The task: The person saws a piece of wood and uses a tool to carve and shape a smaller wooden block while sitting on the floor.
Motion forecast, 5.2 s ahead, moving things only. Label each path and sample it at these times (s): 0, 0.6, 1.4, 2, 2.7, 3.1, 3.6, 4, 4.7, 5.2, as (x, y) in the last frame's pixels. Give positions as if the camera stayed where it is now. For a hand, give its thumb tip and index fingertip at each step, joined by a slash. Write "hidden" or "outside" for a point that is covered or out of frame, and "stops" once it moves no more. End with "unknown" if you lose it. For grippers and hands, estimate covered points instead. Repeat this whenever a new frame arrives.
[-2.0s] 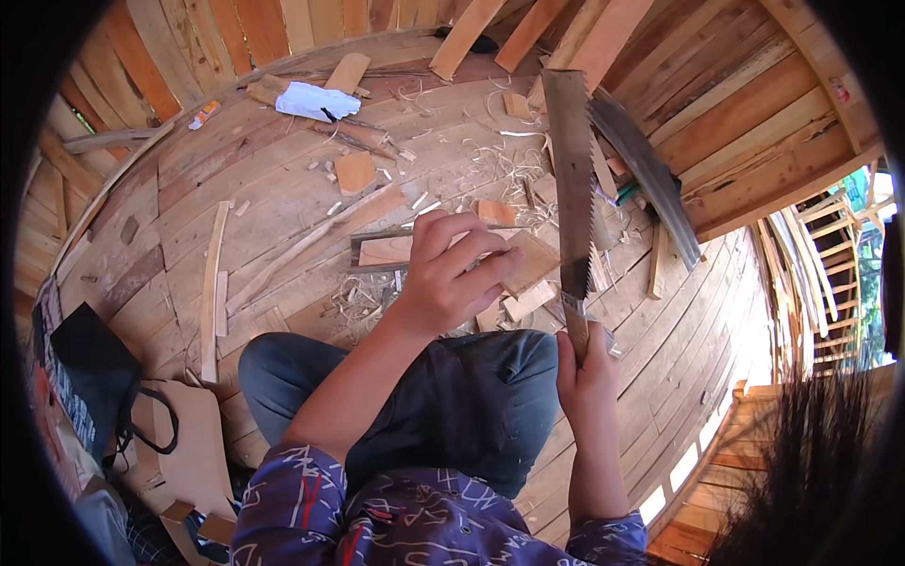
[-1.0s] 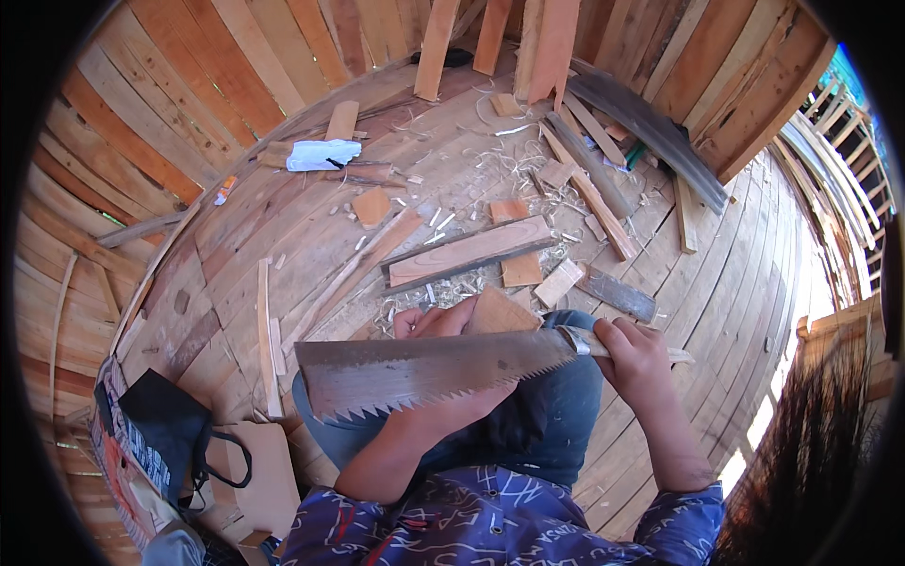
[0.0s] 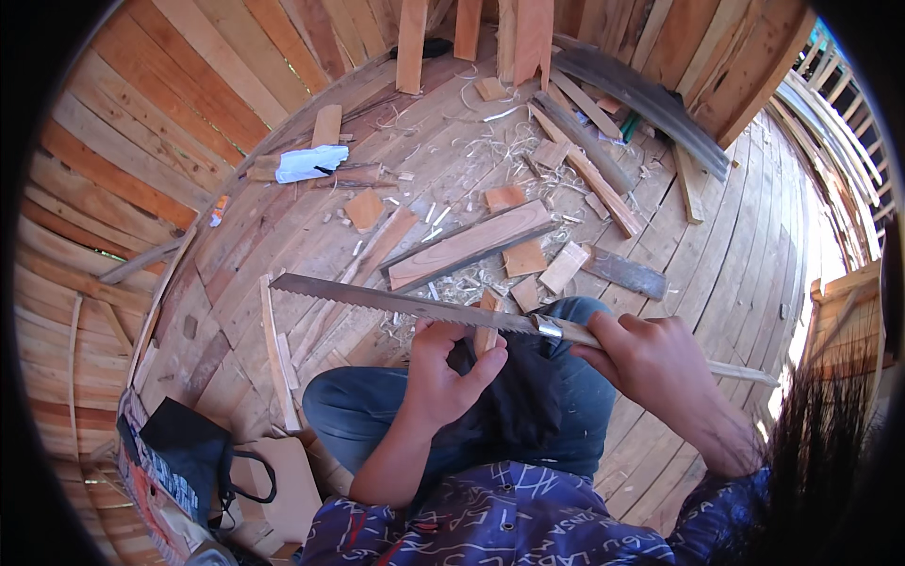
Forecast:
hand saw with long wooden handle: (488, 318) (481, 251) (494, 241) (539, 219) (552, 229) (546, 230) (542, 227) (541, 216) (548, 228) (550, 231)
small flat wooden block: (486, 325) (469, 274) (484, 243) (514, 222) (525, 219) stops
left hand: (496, 353)/(491, 320) (474, 277)/(474, 273) (492, 254)/(479, 243) (524, 237)/(511, 220) (527, 233)/(519, 215) stops
right hand: (584, 352)/(608, 338) (521, 277)/(542, 275) (532, 250)/(545, 262) (576, 251)/(590, 252) (575, 266)/(578, 256) (567, 262)/(570, 253) (562, 260)/(565, 251) (564, 254)/(567, 247) (575, 270)/(579, 263) (577, 272)/(580, 265)

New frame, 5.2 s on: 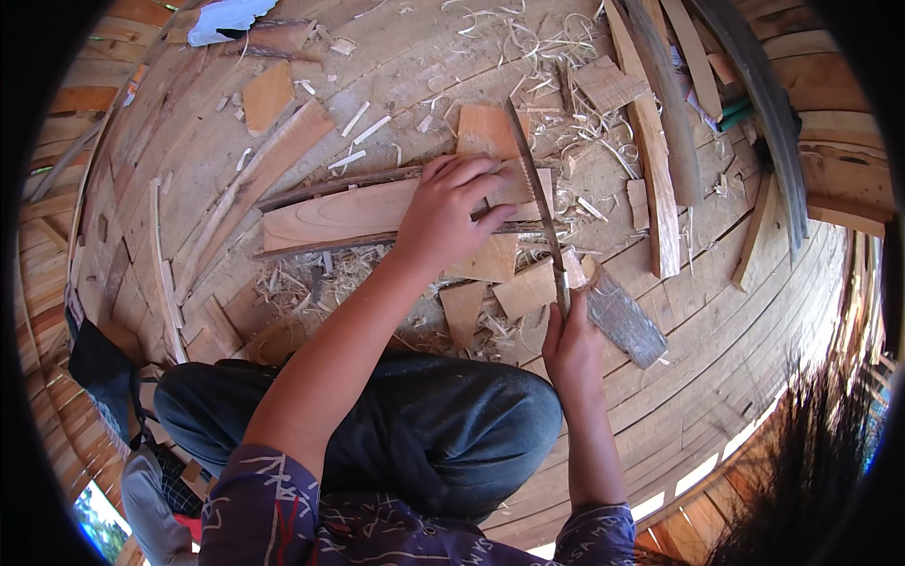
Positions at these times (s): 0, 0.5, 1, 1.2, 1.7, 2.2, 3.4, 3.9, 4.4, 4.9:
hand saw with long wooden handle: (546, 215) (550, 216) (547, 201) (551, 212) (554, 213) (555, 213) (552, 206) (547, 207) (549, 210) (542, 172)
left hand: (508, 210)/(508, 177) (510, 210)/(510, 178) (514, 209)/(511, 178) (512, 207)/(508, 178) (512, 204)/(507, 175) (514, 208)/(507, 179) (515, 207)/(509, 166) (525, 203)/(504, 153) stops
right hand: (555, 307)/(566, 295) (561, 312)/(571, 297) (551, 292)/(562, 281) (556, 304)/(566, 293) (558, 307)/(567, 299) (561, 307)/(567, 303) (555, 291)/(564, 287) (550, 293)/(559, 282) (551, 298)/(561, 288) (544, 256)/(554, 252)

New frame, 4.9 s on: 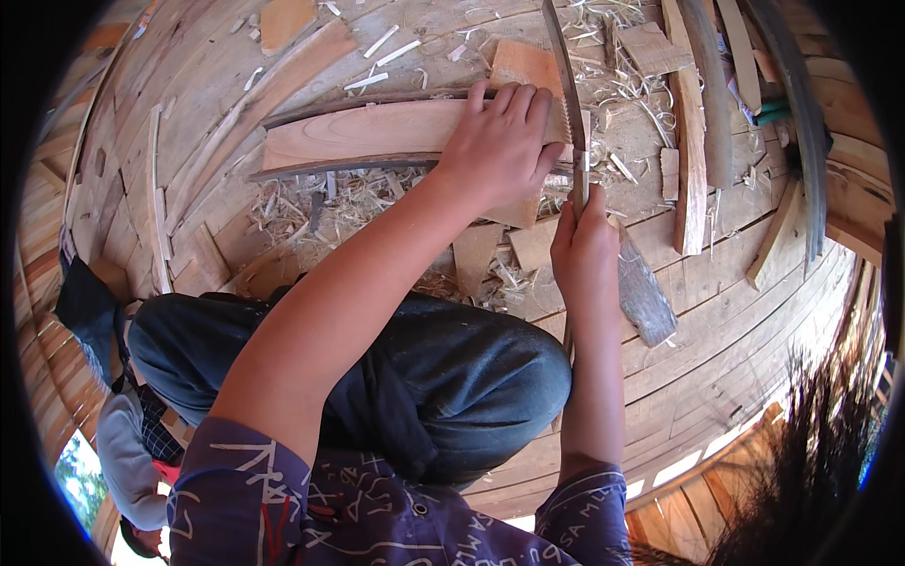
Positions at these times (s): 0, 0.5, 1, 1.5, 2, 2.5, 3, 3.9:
hand saw with long wooden handle: (575, 116) (588, 182) (588, 166) (583, 125) (593, 189) (595, 183) (585, 117) (588, 132)
right hand: (568, 204)/(578, 201) (579, 280)/(587, 271) (578, 262)/(588, 254) (572, 215)/(581, 208) (583, 283)/(589, 280) (586, 282)/(592, 274) (580, 200)/(586, 191) (578, 215)/(586, 209)

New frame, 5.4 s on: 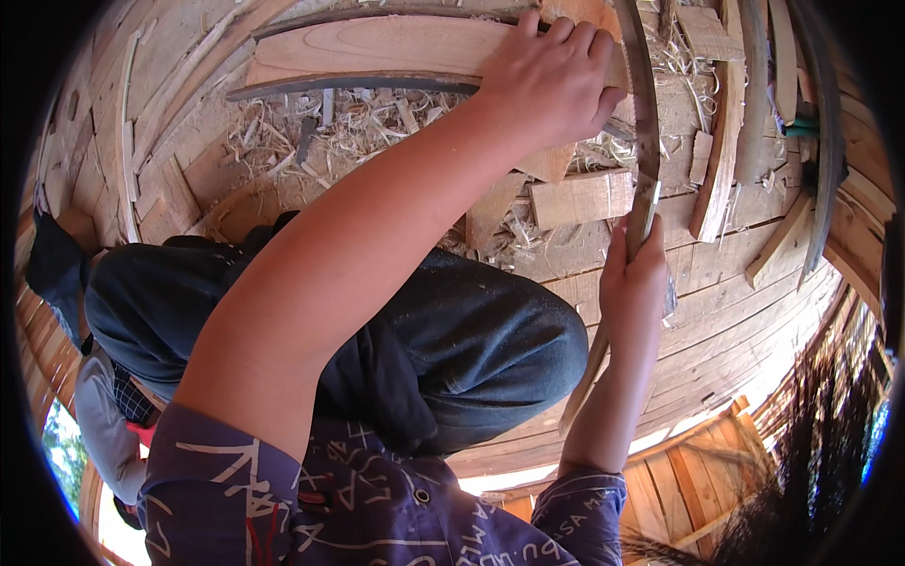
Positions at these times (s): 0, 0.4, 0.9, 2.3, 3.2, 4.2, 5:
hand saw with long wooden handle: (648, 130) (644, 121) (646, 190) (644, 174) (639, 94) (649, 154) (653, 205)
right hand: (622, 227)/(628, 219) (620, 210)/(624, 203) (614, 289)/(620, 278) (616, 275)/(620, 263) (619, 191)/(625, 181) (619, 255)/(625, 248) (618, 304)/(624, 290)

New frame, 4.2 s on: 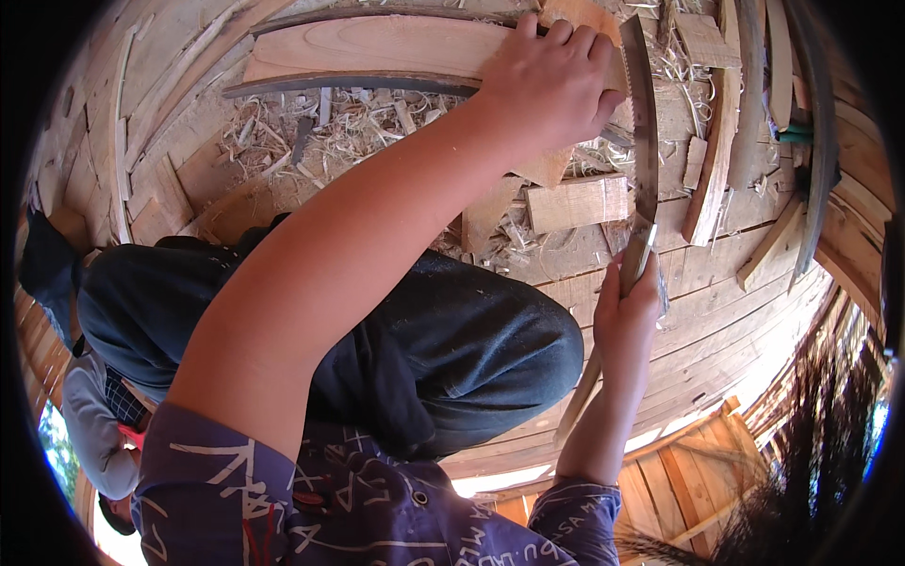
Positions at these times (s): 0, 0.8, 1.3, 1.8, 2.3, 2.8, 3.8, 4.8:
hand saw with long wooden handle: (646, 161) (649, 212) (645, 155) (648, 106) (649, 181) (652, 208) (647, 106) (647, 178)
right hand: (615, 260)/(620, 254) (614, 309)/(619, 295) (619, 259)/(624, 248) (623, 208)/(628, 199) (615, 280)/(621, 267) (618, 304)/(623, 293) (622, 215)/(630, 200) (610, 279)/(616, 267)

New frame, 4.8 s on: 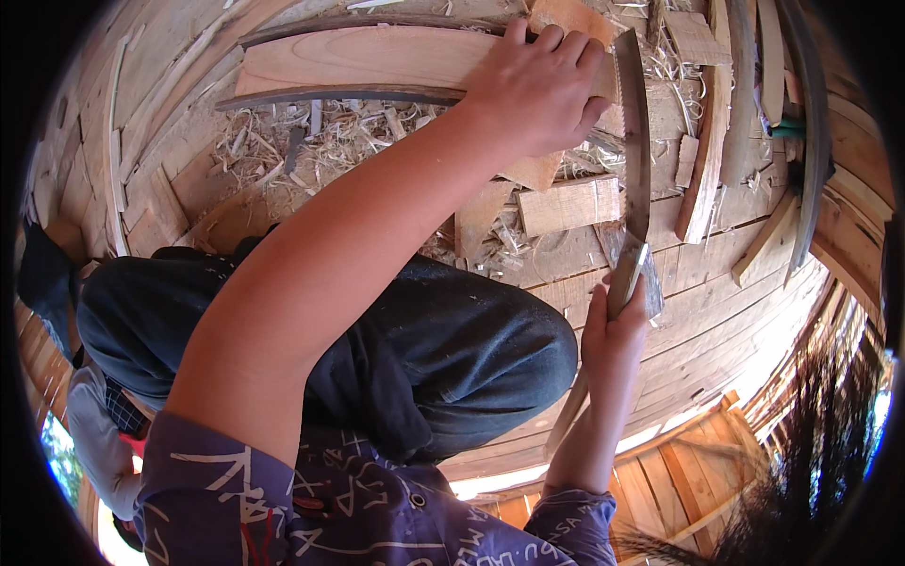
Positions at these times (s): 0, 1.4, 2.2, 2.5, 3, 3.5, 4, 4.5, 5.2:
hand saw with long wooden handle: (638, 178) (632, 93) (645, 170) (644, 90) (639, 97) (635, 104) (640, 170) (630, 97) (620, 90)
small flat wooden block: (602, 78) (603, 74) (605, 70) (617, 82) (609, 75) (605, 75) (602, 68) (590, 58) (590, 58)
left hand: (598, 98)/(583, 54) (599, 97)/(588, 52) (599, 93)/(580, 49) (609, 98)/(584, 59) (607, 97)/(587, 55) (604, 95)/(590, 51) (598, 93)/(584, 50) (557, 82)/(542, 8) (220, 383)/(205, 383)
right hand: (603, 280)/(608, 268) (611, 198)/(617, 189) (604, 286)/(607, 280) (614, 208)/(618, 200) (611, 216)/(615, 206) (617, 229)/(622, 218) (605, 293)/(610, 281) (604, 208)/(608, 193) (602, 191)/(607, 175)

